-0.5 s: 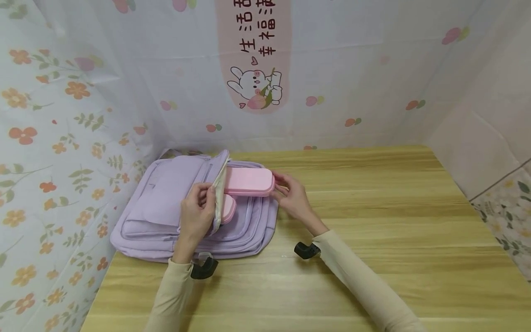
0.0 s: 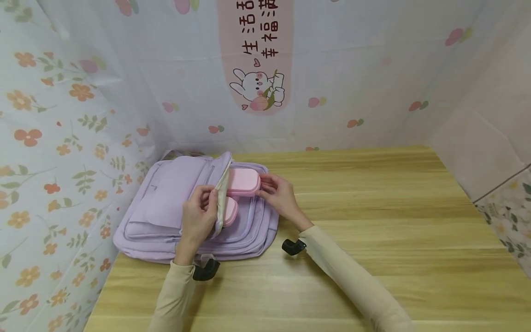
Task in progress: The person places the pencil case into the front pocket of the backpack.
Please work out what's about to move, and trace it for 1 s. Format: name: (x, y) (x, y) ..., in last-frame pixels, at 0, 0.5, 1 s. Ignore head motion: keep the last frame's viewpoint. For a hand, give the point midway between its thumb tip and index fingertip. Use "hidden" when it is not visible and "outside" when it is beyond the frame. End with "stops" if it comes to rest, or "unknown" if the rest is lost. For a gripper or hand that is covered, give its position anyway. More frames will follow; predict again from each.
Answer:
right hand: (260, 184) (250, 184) (245, 184)

